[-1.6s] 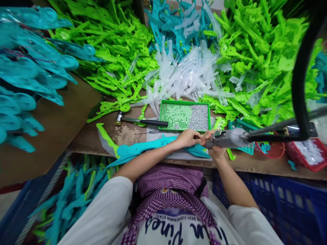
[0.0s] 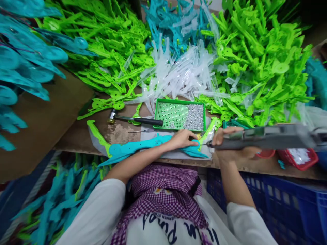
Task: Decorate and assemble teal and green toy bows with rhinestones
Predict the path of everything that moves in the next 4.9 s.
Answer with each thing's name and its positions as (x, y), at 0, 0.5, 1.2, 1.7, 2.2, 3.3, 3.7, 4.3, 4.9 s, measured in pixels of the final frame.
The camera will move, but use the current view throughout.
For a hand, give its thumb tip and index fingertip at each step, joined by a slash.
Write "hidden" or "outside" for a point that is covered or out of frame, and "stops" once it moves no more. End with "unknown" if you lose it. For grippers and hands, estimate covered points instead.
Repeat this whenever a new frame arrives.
grey electric screwdriver: (261, 138) (255, 156) (239, 148) (206, 88) (184, 93) (208, 102) (207, 104) stops
teal and green toy bow: (158, 142) (157, 141) (157, 140) (171, 149) (171, 149) (160, 140) stops
left hand: (198, 143)/(198, 139) (198, 143)/(198, 139) (199, 144)/(199, 138) (208, 127)/(209, 102) (191, 121)/(188, 102) (146, 145)/(149, 135) stops
right hand: (249, 143)/(219, 127) (248, 171)/(221, 148) (231, 160)/(211, 144) (206, 154)/(206, 160) (214, 148)/(214, 144) (198, 102)/(190, 102) (198, 103)/(189, 103) stops

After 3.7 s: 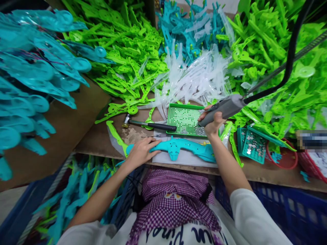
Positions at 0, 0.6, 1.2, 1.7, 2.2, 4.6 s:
grey electric screwdriver: (222, 110) (224, 112) (225, 113) (224, 113) (275, 153) (200, 130)
right hand: (218, 111)/(206, 110) (218, 113)/(207, 111) (219, 114)/(208, 112) (217, 115)/(206, 111) (263, 156)/(228, 135) outside

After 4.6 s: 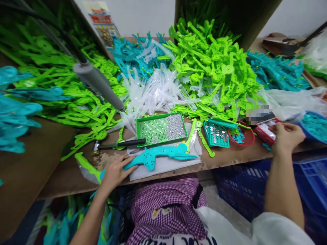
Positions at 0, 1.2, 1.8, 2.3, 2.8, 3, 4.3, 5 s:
teal and green toy bow: (150, 157) (148, 158) (151, 165) (146, 168) (145, 169) (143, 172) (141, 168) (138, 170)
left hand: (136, 165)/(136, 155) (134, 169)/(134, 158) (88, 194)/(92, 187) (73, 202)/(87, 191) (72, 204)/(82, 193) (66, 205)/(81, 193) (70, 201)/(86, 191) (61, 210)/(81, 193)
right hand: (275, 123)/(276, 126) (167, 153)/(170, 154) (114, 189)/(117, 192) (112, 195)/(115, 202) (112, 193)/(116, 204) (113, 200)/(116, 211) (114, 191)/(118, 199) (120, 191)/(125, 204)

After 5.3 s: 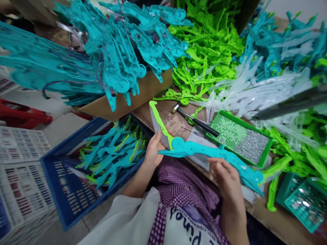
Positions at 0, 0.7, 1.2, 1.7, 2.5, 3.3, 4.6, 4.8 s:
teal and green toy bow: (219, 155) (216, 150) (218, 155) (226, 151) (225, 146) (224, 148) (263, 165) (270, 205)
left hand: (161, 132)/(167, 129) (163, 122)/(167, 121) (163, 128)/(163, 122) (172, 121)/(166, 106) (179, 117)/(173, 108) (175, 117)/(171, 108) unknown
right hand: (214, 162)/(207, 160) (290, 176)/(282, 171) (283, 182)/(281, 179) (292, 184)/(294, 188) (263, 177)/(264, 166) (262, 180)/(265, 169) (249, 167)/(265, 155) (271, 185)/(280, 167)

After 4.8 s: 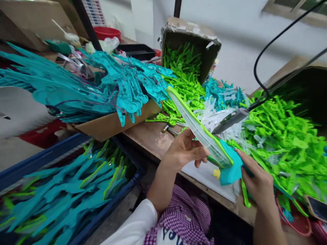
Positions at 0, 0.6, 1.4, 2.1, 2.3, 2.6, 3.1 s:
teal and green toy bow: (236, 162) (247, 178) (233, 176) (216, 178) (218, 177) (221, 179) (224, 182)
left hand: (209, 152)/(206, 138) (223, 179)/(207, 166) (177, 177)/(182, 156) (163, 173)/(173, 156) (161, 168)/(172, 154) (159, 170)/(171, 157) (168, 186)/(174, 167)
right hand: (238, 167)/(238, 152) (244, 172)/(239, 158) (222, 173)/(221, 162) (210, 176)/(213, 169) (212, 179)/(219, 172) (232, 188)/(237, 179) (232, 184)/(234, 177)

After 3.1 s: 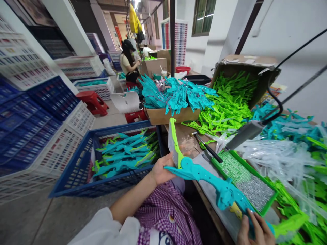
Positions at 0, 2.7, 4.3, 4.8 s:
teal and green toy bow: (226, 192) (214, 169) (219, 164) (224, 166)
left hand: (173, 152)/(183, 147) (177, 136)/(173, 129) (191, 145)/(196, 137) (196, 149)/(202, 145)

